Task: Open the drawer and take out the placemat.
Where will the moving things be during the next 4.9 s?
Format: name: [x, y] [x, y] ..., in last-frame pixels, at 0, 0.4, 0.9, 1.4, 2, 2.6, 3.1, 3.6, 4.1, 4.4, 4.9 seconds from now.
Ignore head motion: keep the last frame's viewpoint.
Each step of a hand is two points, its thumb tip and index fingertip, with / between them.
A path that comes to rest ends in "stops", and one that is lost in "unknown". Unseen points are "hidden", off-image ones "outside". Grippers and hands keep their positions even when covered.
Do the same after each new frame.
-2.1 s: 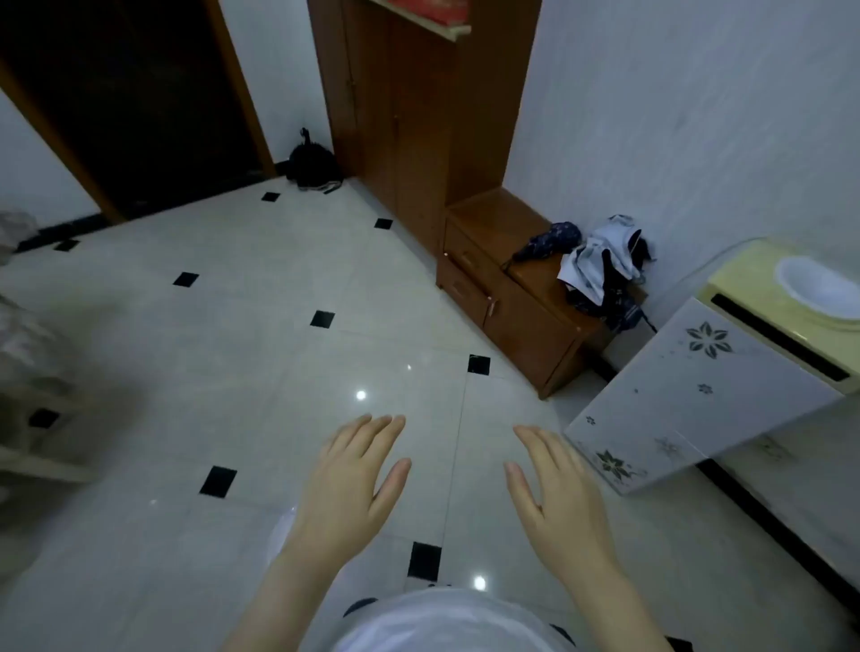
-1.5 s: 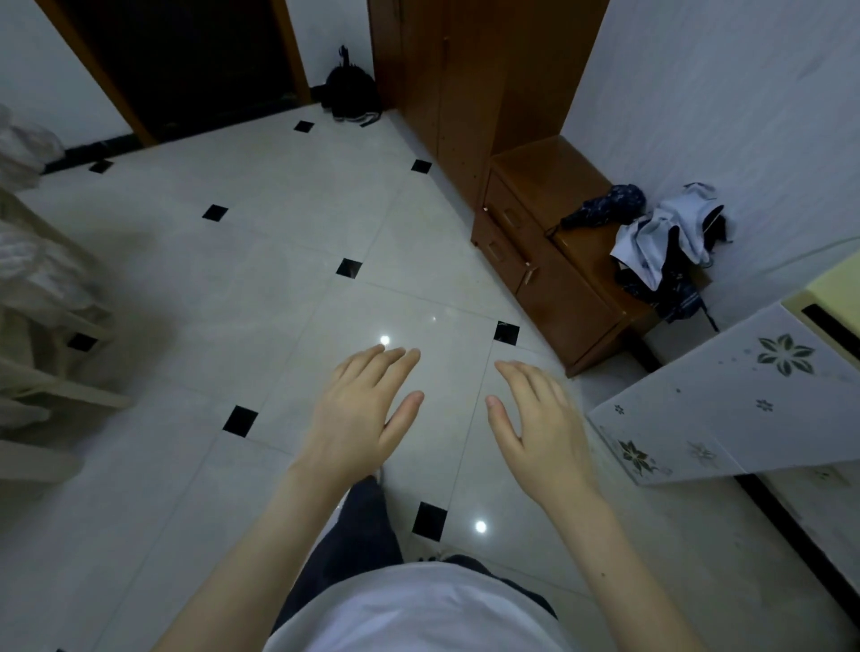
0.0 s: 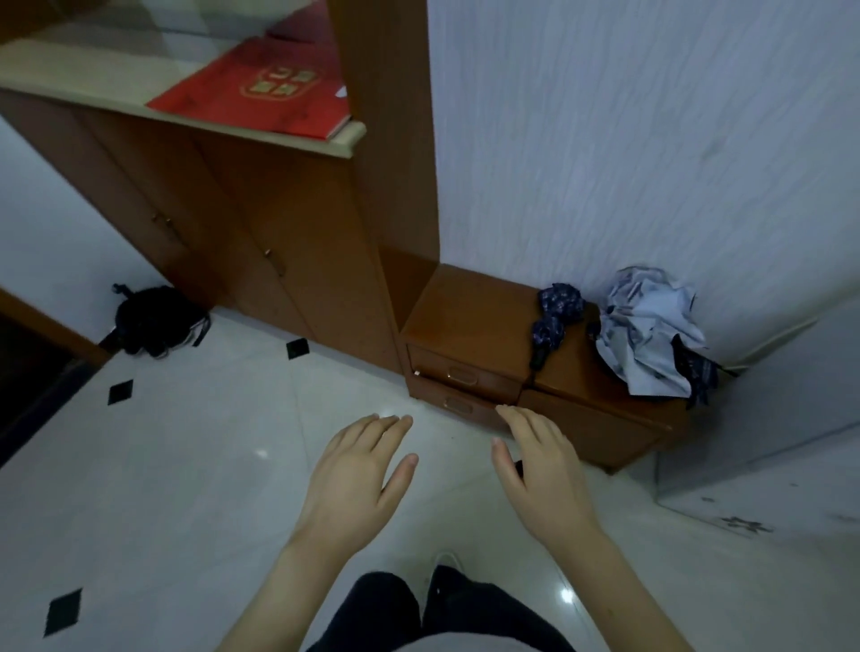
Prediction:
wooden drawer with brass handle: [464, 375] [464, 375] [464, 375] [464, 375] [456, 374] [456, 384] [453, 393] [450, 397] [450, 400] [445, 405] [442, 410]
left hand: [410, 453]/[407, 426] [433, 364]/[436, 353] [439, 361]/[444, 351] [462, 383]/[464, 377] [473, 387]/[466, 387] [465, 402]/[455, 408] [456, 416]/[450, 420] [460, 413]/[454, 409] [463, 415]/[452, 406] [456, 430]/[445, 422] [452, 443]/[442, 437]
right hand: [500, 440]/[499, 414] [486, 363]/[491, 349] [459, 357]/[463, 348] [471, 364]/[477, 348] stops

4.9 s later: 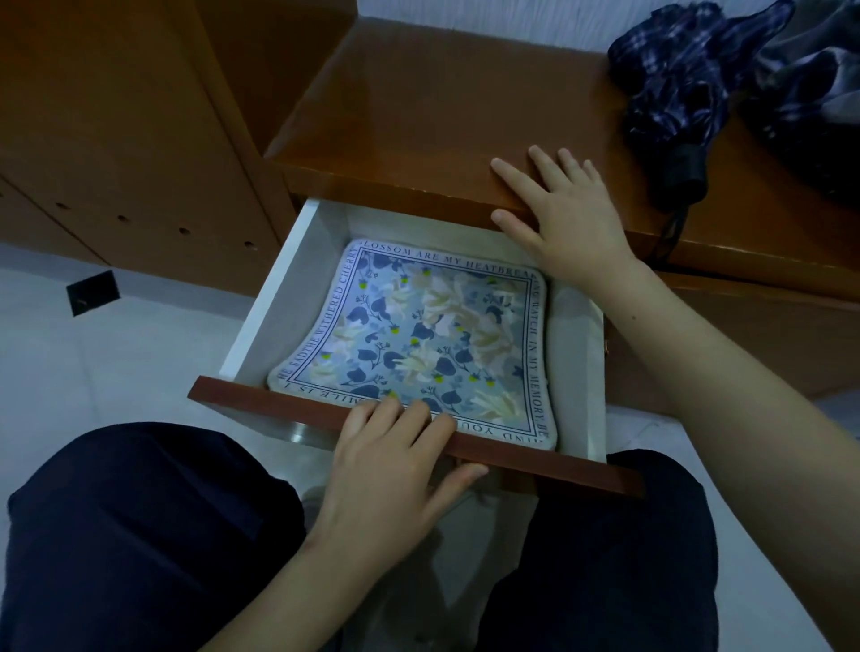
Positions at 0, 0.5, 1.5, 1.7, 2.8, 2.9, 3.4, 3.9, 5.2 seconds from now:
blue floral placemat: [430, 339] [430, 339] [425, 317] [426, 318] [425, 316] [426, 318] [427, 315] [426, 313] [427, 299]
stack of floral placemats: hidden hidden [463, 428] [463, 428] [424, 393] [425, 389] [430, 388] [423, 388] [403, 389]
left hand: [479, 455]/[438, 437] [437, 358]/[427, 353] [400, 405]/[402, 372] [393, 413]/[402, 372] [404, 409]/[412, 375] [407, 389]/[410, 371] [412, 376]/[395, 371] [388, 418]/[419, 366] [367, 371]/[376, 373]
right hand: [498, 209]/[500, 159] [445, 314]/[433, 275] [442, 368]/[451, 392] [447, 371]/[451, 392] [428, 389]/[432, 390] [426, 386]/[432, 393] [428, 423]/[419, 389] [431, 393]/[421, 391] [418, 391]/[401, 358]

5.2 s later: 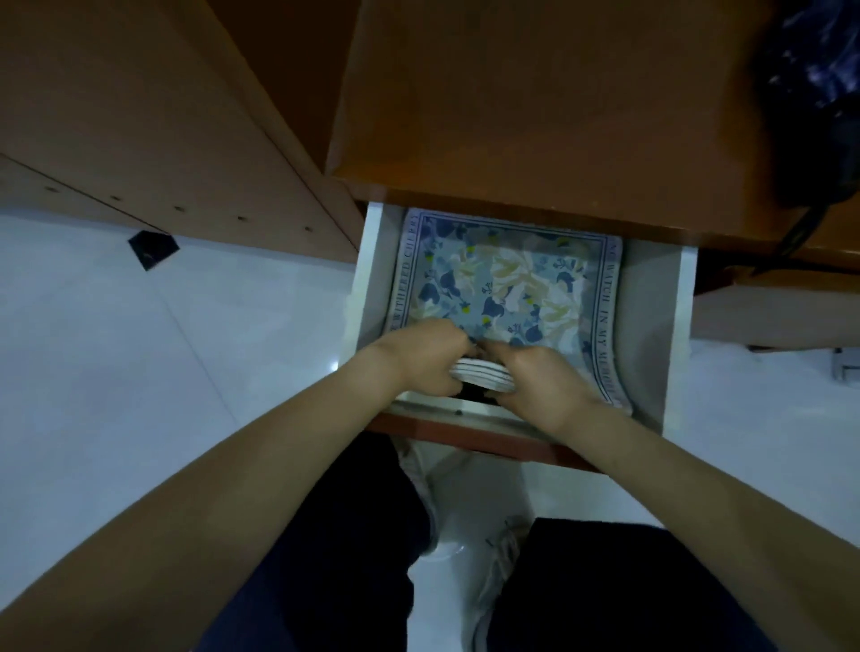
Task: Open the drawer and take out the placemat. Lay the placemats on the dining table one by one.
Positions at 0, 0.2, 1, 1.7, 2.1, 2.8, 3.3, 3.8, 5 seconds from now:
blue floral placemat: [504, 302] [509, 306] [506, 334] [499, 346] [509, 390] hidden hidden hidden hidden
stack of floral placemats: [481, 379] [480, 378] [463, 418] [488, 440] [488, 526] hidden hidden hidden hidden
left hand: [452, 377]/[459, 375] [465, 391]/[480, 358] [444, 355]/[433, 300] [407, 342]/[408, 272] [393, 409]/[404, 301] unknown
right hand: [497, 387]/[477, 353] [505, 383]/[481, 347] [530, 451]/[510, 373] [615, 394]/[605, 375] [623, 450]/[611, 375] unknown

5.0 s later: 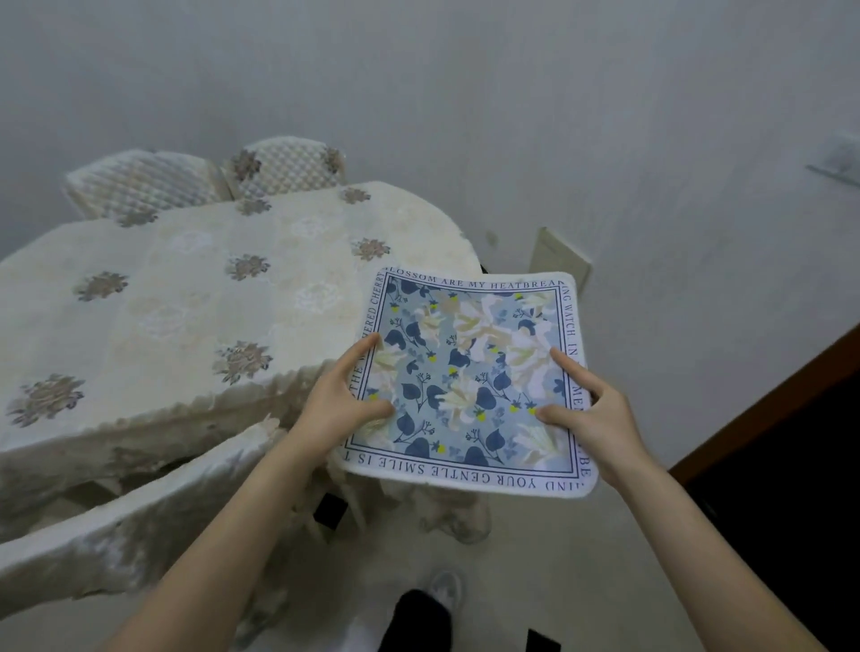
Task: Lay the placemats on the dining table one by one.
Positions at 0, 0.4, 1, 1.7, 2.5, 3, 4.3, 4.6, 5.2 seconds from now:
blue floral placemat: [466, 376] [501, 279] [505, 252] [451, 277] [447, 283] [447, 283] [447, 283] [449, 284] [453, 272]
left hand: [393, 405]/[382, 330] [454, 299]/[440, 256] [492, 277]/[455, 250] [462, 298]/[419, 295] [424, 256]/[398, 259] [409, 283]/[384, 284] [455, 289]/[425, 296] [450, 299]/[416, 313] [448, 293]/[414, 289]
right hand: [535, 414]/[552, 349] [555, 289]/[558, 243] [545, 242]/[528, 215] [478, 255]/[455, 244] [418, 251]/[400, 250] [424, 257]/[408, 248] [467, 263]/[450, 249] [464, 265]/[455, 247] [471, 249]/[453, 234]

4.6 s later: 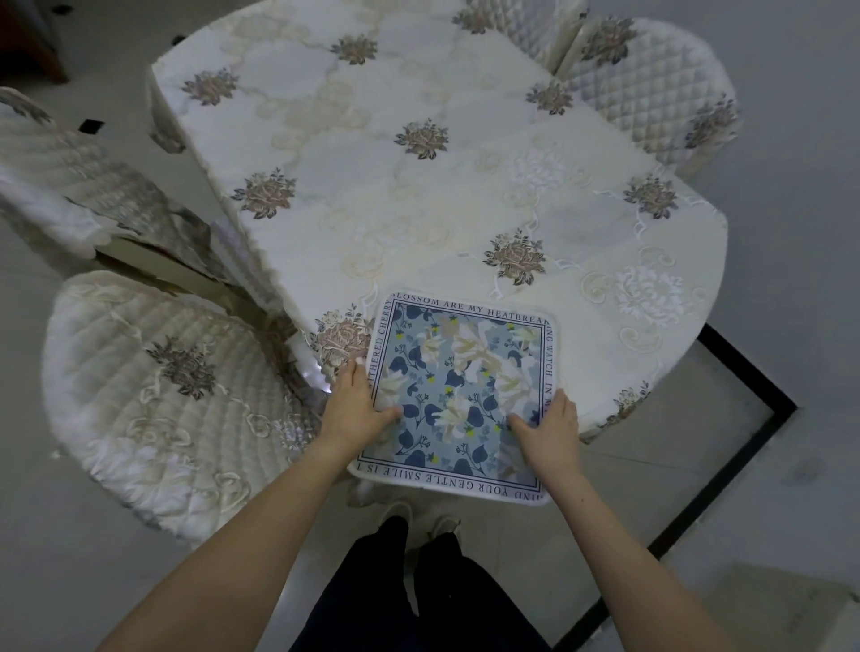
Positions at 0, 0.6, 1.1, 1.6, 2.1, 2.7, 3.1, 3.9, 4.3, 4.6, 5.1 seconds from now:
blue floral placemat: [457, 397] [460, 395] [518, 365] [686, 323] [664, 211] [595, 151] [581, 160] stops
left hand: [402, 403]/[360, 357] [395, 395]/[382, 337] [456, 360]/[458, 309] [637, 325]/[631, 277] [633, 223]/[614, 183] [575, 168]/[545, 147] [562, 177]/[534, 163] [565, 134]/[542, 127] [543, 151]/[516, 142] [601, 165]/[573, 161] [584, 182]/[556, 173]
right hand: [509, 413]/[560, 389] [534, 417]/[554, 372] [594, 404]/[601, 359] [768, 347]/[765, 305] [729, 213]/[720, 177] [648, 136]/[632, 113] [624, 144]/[612, 125] [561, 134]/[547, 123] [587, 125]/[579, 108] [600, 164]/[584, 150] [617, 160]/[604, 143]

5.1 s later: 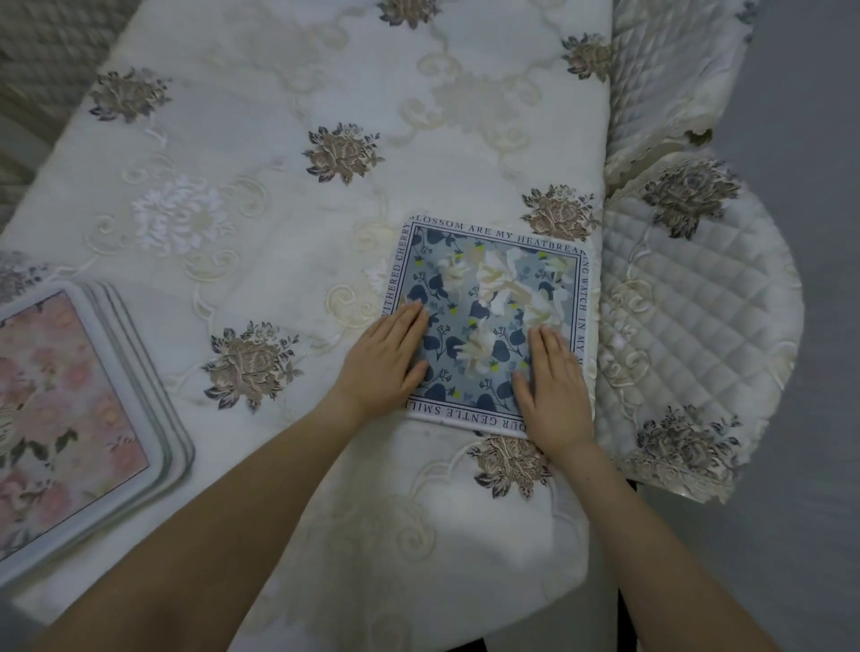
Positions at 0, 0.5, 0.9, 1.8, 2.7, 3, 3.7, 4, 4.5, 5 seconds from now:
pink floral placemat: [56, 423] [56, 423] [56, 423] [56, 423] [71, 440] [45, 442] outside outside outside outside
left hand: [425, 356]/[419, 315] [384, 392]/[381, 343] [125, 649]/[138, 570] outside outside outside outside outside outside outside
right hand: [519, 367]/[535, 330] [482, 399]/[487, 356] [311, 585]/[327, 502] outside outside/[10, 509] outside outside outside outside outside

